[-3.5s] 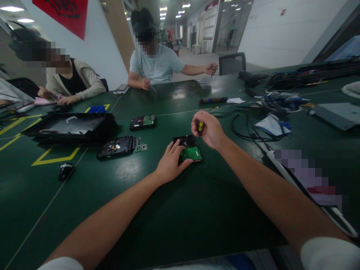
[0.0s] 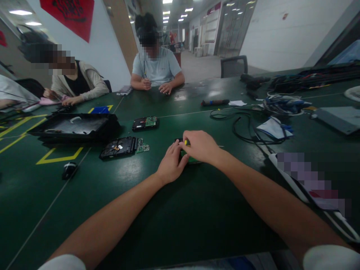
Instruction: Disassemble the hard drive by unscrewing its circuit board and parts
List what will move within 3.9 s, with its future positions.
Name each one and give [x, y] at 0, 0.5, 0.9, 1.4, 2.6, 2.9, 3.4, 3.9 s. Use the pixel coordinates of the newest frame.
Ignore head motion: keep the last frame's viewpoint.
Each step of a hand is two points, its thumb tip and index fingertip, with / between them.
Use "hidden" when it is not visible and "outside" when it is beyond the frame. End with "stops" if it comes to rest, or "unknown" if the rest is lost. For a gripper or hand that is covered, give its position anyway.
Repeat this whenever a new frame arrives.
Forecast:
black hard drive with green circuit board: [189, 152] [189, 151] [189, 151] [188, 161] [195, 158] stops
yellow and black screwdriver: [188, 143] [204, 136] [204, 140] [214, 150] [209, 148] [207, 148] [209, 152] [216, 146]
left hand: [187, 155]/[186, 147] [170, 142]/[175, 143] [179, 132]/[179, 133] [172, 158]/[171, 153] [200, 171]/[196, 152] stops
right hand: [180, 144]/[185, 144] [199, 139]/[200, 136] [201, 139]/[201, 139] [208, 149]/[207, 149] [202, 145]/[201, 147] [201, 147]/[200, 148] [203, 150]/[199, 150] [209, 144]/[204, 142]

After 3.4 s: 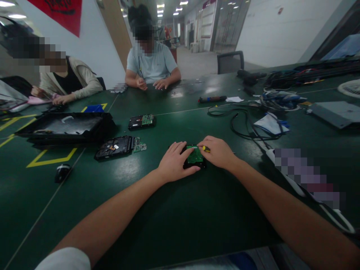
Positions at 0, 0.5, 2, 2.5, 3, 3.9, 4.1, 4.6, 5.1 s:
black hard drive with green circuit board: [192, 157] [192, 157] [194, 153] [190, 150] [190, 150] [189, 158] [190, 159] [194, 160] [194, 160]
yellow and black screwdriver: [206, 149] [213, 144] hidden [191, 149] [173, 133] [176, 163] [178, 163] [171, 150] [169, 113]
right hand: [200, 148]/[197, 148] [207, 142]/[202, 139] [147, 167]/[140, 172] [133, 169]/[125, 172] [147, 133]/[150, 116] [193, 141]/[195, 139] [188, 142]/[191, 138] [186, 148]/[185, 139] [182, 151]/[184, 143]

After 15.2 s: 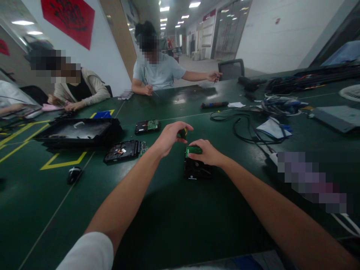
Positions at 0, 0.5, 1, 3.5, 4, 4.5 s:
left hand: [185, 126]/[191, 130] [187, 123]/[192, 127] [188, 124]/[190, 128] [192, 121]/[192, 124] [186, 121]/[190, 125] [186, 121]/[188, 125]

